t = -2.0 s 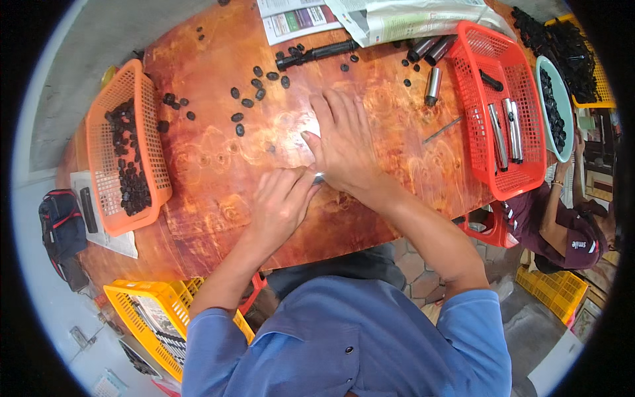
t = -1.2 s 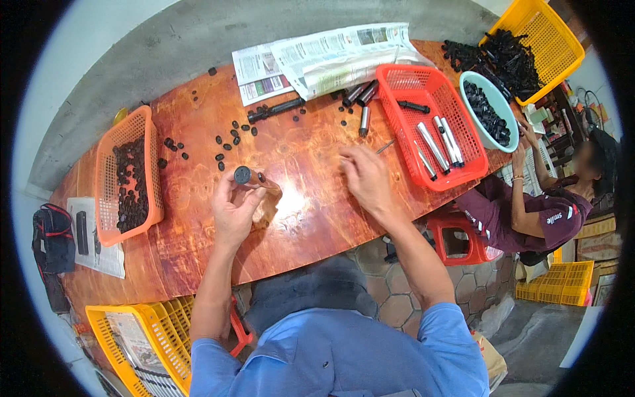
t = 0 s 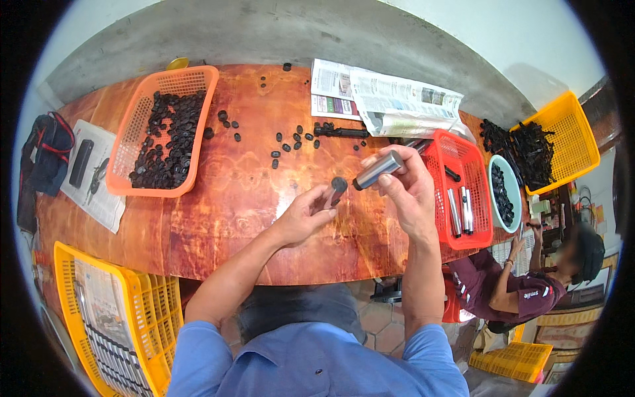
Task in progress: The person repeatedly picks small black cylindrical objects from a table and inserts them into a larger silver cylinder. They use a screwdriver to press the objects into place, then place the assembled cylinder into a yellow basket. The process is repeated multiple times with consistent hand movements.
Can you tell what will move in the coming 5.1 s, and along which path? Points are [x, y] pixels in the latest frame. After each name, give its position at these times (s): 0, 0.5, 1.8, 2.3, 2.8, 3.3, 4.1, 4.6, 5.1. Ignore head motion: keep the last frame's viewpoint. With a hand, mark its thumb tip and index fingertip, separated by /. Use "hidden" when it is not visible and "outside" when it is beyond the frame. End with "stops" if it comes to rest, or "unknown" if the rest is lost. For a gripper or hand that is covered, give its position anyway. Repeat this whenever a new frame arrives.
silver tube with black button: [333, 195] [329, 214] [336, 219] [339, 229] [338, 222] [320, 202] [320, 190] [319, 175] [128, 182]
short steel cylinder tool with black tip: [378, 171] [366, 182] [360, 193] [364, 206] [365, 205] [398, 172] [399, 171] [418, 177] [418, 177]
left hand: [334, 212]/[336, 198] [340, 230]/[331, 228] [342, 237]/[328, 236] [344, 245]/[330, 241] [340, 230]/[327, 222] [329, 216]/[322, 199] [328, 209]/[333, 190] [322, 176]/[326, 185] [141, 191]/[141, 183]
right hand: [379, 177]/[382, 153] [368, 186]/[372, 164] [357, 198]/[359, 168] [386, 163]/[383, 201] [394, 165]/[386, 204] [402, 143]/[400, 146] [396, 163]/[402, 157] [336, 183]/[336, 178] [337, 180]/[337, 175]

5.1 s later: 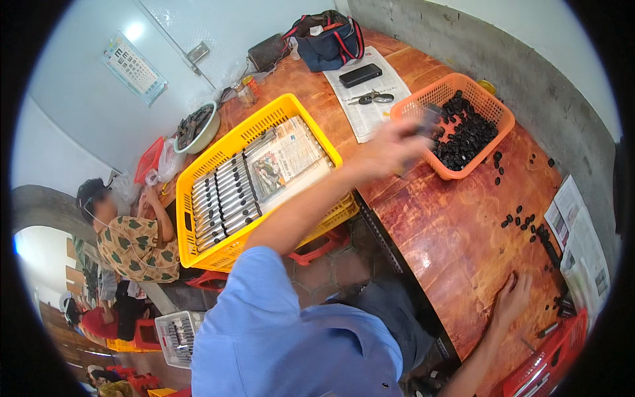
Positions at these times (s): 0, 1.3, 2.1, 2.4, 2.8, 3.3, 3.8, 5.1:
silver tube with black button: [422, 129] [265, 150] hidden hidden hidden hidden hidden hidden
silver tube with black button: hidden hidden [530, 380] [530, 380] [531, 374] [535, 287] [518, 262] [515, 229]
left hand: [427, 144]/[428, 140] [280, 148]/[264, 138] [286, 77]/[279, 64] [395, 38]/[402, 23] [539, 201]/[539, 202] [517, 269]/[526, 271] [518, 261]/[523, 263] [510, 214]/[520, 218]
right hand: [515, 276]/[518, 273] [519, 277]/[520, 274] [520, 313]/[525, 310] [544, 365]/[547, 365] [524, 377]/[529, 378] [522, 296]/[524, 283] [509, 269]/[510, 260] [519, 251]/[524, 248]

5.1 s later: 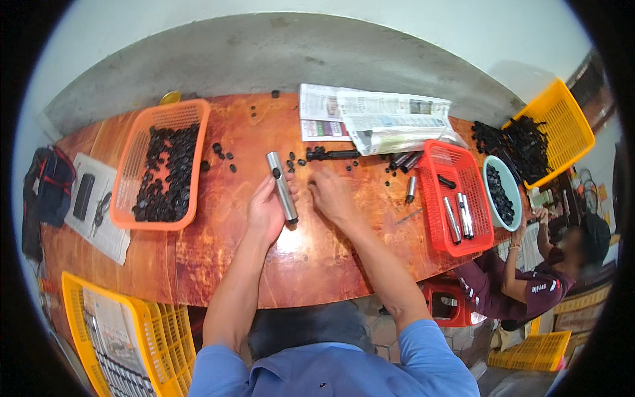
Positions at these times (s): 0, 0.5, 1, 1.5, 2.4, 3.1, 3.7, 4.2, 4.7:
silver tube with black button: [282, 188] [300, 198] [302, 200] [307, 204] [315, 213] [317, 228] [329, 225] [337, 232] [340, 215]
small black oval button: hidden [326, 200] [328, 199] [328, 201] [320, 202] [321, 206] [322, 209] [326, 240] [328, 224]
left hand: [269, 178]/[281, 169] [291, 188]/[302, 178] [293, 189]/[303, 182] [299, 193]/[310, 189] [313, 200]/[321, 190] [316, 206]/[326, 219] [321, 209]/[328, 214] [320, 240]/[323, 228] [319, 231]/[319, 213]
right hand: [311, 186]/[313, 179] [330, 195]/[330, 190] [326, 205]/[335, 196] [329, 206]/[334, 197] [325, 207]/[326, 197] [326, 204]/[324, 194] [334, 197]/[334, 183] [340, 234]/[335, 210] [348, 218]/[338, 200]

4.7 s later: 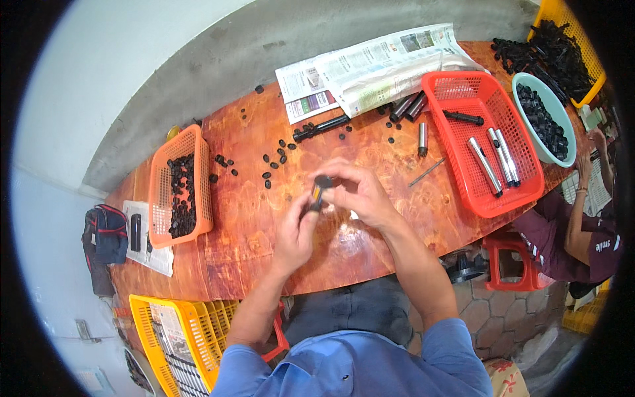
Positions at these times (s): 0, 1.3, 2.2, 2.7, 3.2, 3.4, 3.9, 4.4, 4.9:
silver tube with black button: [317, 196] [321, 211] [322, 214] [320, 221] [322, 218] [309, 210] [320, 205] [332, 208] [329, 208]
left hand: [314, 214]/[313, 195] [319, 221]/[315, 203] [321, 224]/[318, 210] [322, 231]/[316, 216] [326, 228]/[319, 209] [315, 219]/[306, 201] [323, 211]/[326, 192] [336, 216]/[337, 199] [337, 216]/[335, 202]
right hand: [324, 197]/[313, 180] [334, 209]/[331, 199] [314, 189]/[320, 174] [314, 192]/[319, 163] [317, 185]/[324, 159] [331, 165]/[331, 155] [330, 162]/[328, 165] [335, 165]/[333, 165] [278, 369]/[276, 357]

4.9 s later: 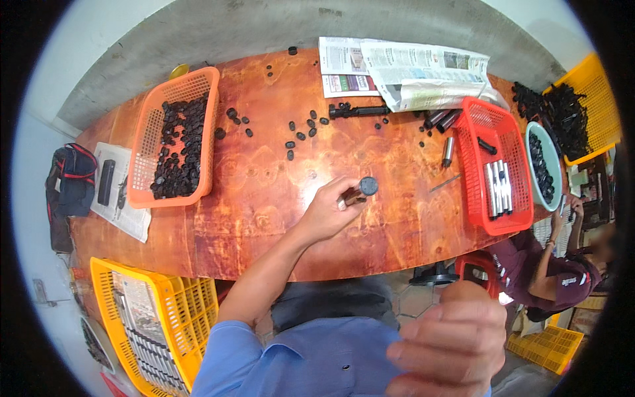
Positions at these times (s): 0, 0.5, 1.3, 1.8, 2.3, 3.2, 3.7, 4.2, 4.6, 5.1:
silver tube with black button: [357, 195] [356, 190] [365, 195] [375, 207] [347, 244] [349, 233] [104, 279] [129, 301] [130, 304] hidden
left hand: [363, 204]/[365, 190] [365, 202]/[367, 188] [368, 212]/[370, 192] [374, 234]/[371, 183] [376, 239]/[370, 239] [350, 257]/[333, 236] [115, 287]/[105, 284] [132, 302]/[126, 300] [133, 303]/[123, 303] [127, 303]/[115, 304]
right hand: [394, 374]/[399, 362] outside [358, 217]/[366, 185] [374, 221]/[382, 196] [355, 244]/[356, 236] [329, 254]/[334, 228] [336, 233]/[335, 209] [336, 232]/[335, 211] [337, 232]/[334, 212] [323, 246]/[323, 228]

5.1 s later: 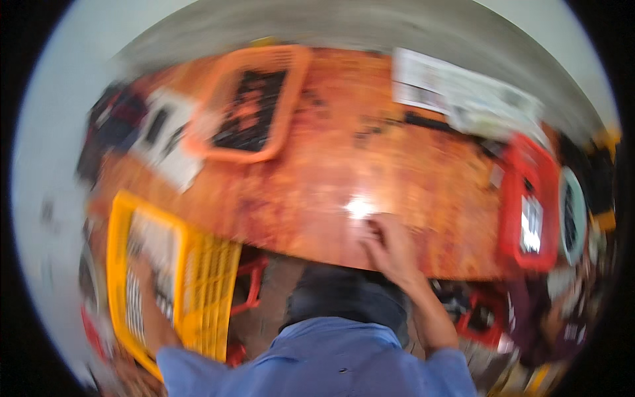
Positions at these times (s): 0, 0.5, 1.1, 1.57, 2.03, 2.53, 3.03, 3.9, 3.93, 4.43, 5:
silver tube with black button: [527, 229] [527, 229] [513, 219] [531, 214] [423, 188] [419, 180] [418, 181] [415, 207] [415, 207] [422, 238] [405, 160]
left hand: [142, 249]/[128, 247] [157, 138]/[155, 118] [410, 149]/[412, 145] [407, 161]/[409, 156] [419, 169]/[432, 167] [422, 175]/[430, 173] [420, 175]/[426, 167] [408, 217]/[436, 201] [409, 216]/[436, 200] [414, 245]/[441, 234] [402, 151]/[412, 137]
right hand: [368, 237]/[373, 219] [460, 237]/[466, 226] [516, 237]/[521, 234] [525, 225]/[533, 226] [423, 202]/[417, 186] [422, 192]/[410, 187] [422, 193]/[410, 190] [370, 138]/[370, 122] [376, 139]/[375, 126] [417, 159]/[420, 152] [425, 158]/[425, 156]

